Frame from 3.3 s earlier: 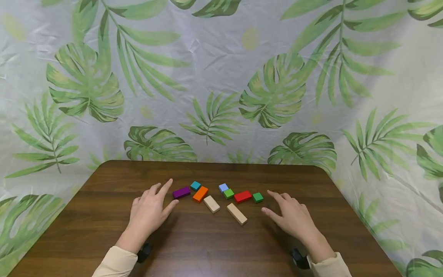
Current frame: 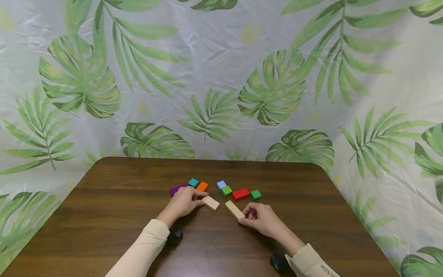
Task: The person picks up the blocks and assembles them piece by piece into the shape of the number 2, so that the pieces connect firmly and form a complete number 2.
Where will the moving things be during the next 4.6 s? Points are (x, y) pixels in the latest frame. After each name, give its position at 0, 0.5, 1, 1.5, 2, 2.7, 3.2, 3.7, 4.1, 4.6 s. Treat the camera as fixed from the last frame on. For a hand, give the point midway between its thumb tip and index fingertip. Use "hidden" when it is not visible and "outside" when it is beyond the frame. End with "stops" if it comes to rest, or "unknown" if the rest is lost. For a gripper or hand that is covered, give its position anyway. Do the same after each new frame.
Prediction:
short plain wooden block: (211, 203) (209, 207) (203, 214) (195, 224) (191, 231) stops
long plain wooden block: (235, 211) (235, 210) (235, 210) (234, 211) (235, 210) (234, 211) (235, 214) (230, 222) (225, 227) (219, 231)
left hand: (210, 197) (207, 203) (201, 212) (193, 222) (188, 230) stops
right hand: (245, 217) (245, 217) (244, 217) (245, 217) (245, 217) (244, 218) (245, 220) (243, 226) (239, 228) (232, 230)

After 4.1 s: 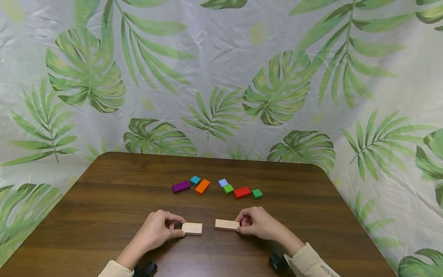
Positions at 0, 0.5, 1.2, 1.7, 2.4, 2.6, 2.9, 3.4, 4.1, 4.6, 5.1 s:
long plain wooden block: (227, 225) (221, 228) (215, 230) stops
right hand: (240, 226) (234, 228) (228, 230) (228, 231) (227, 231) (227, 229) (228, 219) (221, 197) (211, 183) (209, 182) (208, 183)

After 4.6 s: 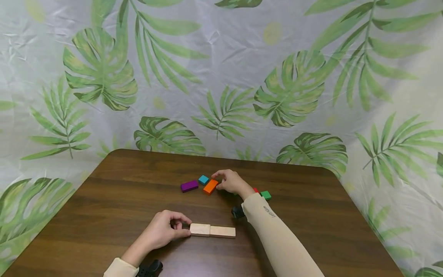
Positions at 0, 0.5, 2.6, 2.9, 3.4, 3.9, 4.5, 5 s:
orange rectangular block: (210, 186) (210, 186) (205, 202) (202, 206) (197, 212) stops
right hand: (217, 182) (216, 183) (212, 198) (210, 202) (205, 207) stops

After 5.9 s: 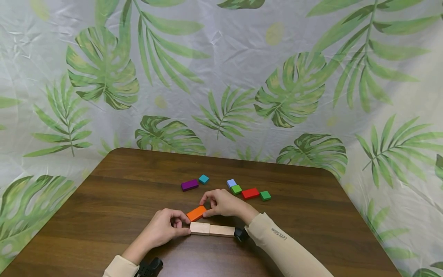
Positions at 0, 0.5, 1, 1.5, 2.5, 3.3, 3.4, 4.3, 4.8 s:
red rectangular block: (251, 193) (251, 193) (251, 193) (250, 193) (250, 194) (251, 193) (250, 194) (246, 197) (239, 200)
right hand: (205, 210) (209, 207) (219, 202) (234, 194) (257, 191) (257, 191) (257, 191) (253, 196) (246, 198)

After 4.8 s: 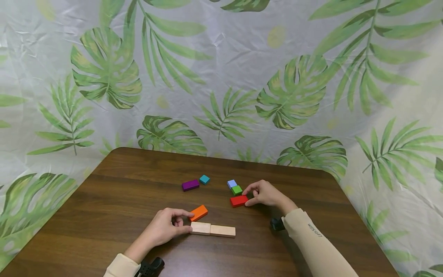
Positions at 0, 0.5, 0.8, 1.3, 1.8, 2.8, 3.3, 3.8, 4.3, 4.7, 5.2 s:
red rectangular block: (239, 201) (232, 202) (229, 201) (222, 201) (216, 203) stops
right hand: (247, 199) (240, 199) (236, 199) (230, 199) (223, 200) (219, 201) (219, 201) (226, 195) (237, 190) stops

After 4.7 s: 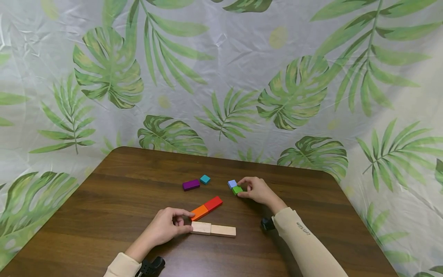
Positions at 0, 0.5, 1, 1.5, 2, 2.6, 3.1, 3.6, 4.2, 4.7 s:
light green square block: (237, 190) (237, 188) (236, 186) (235, 186) (235, 187) (234, 189) (231, 192) (228, 194) (225, 195) (224, 195)
right hand: (240, 189) (239, 188) (238, 185) (241, 186) (240, 186) (240, 189) (237, 191) (233, 193) (229, 194) (226, 194)

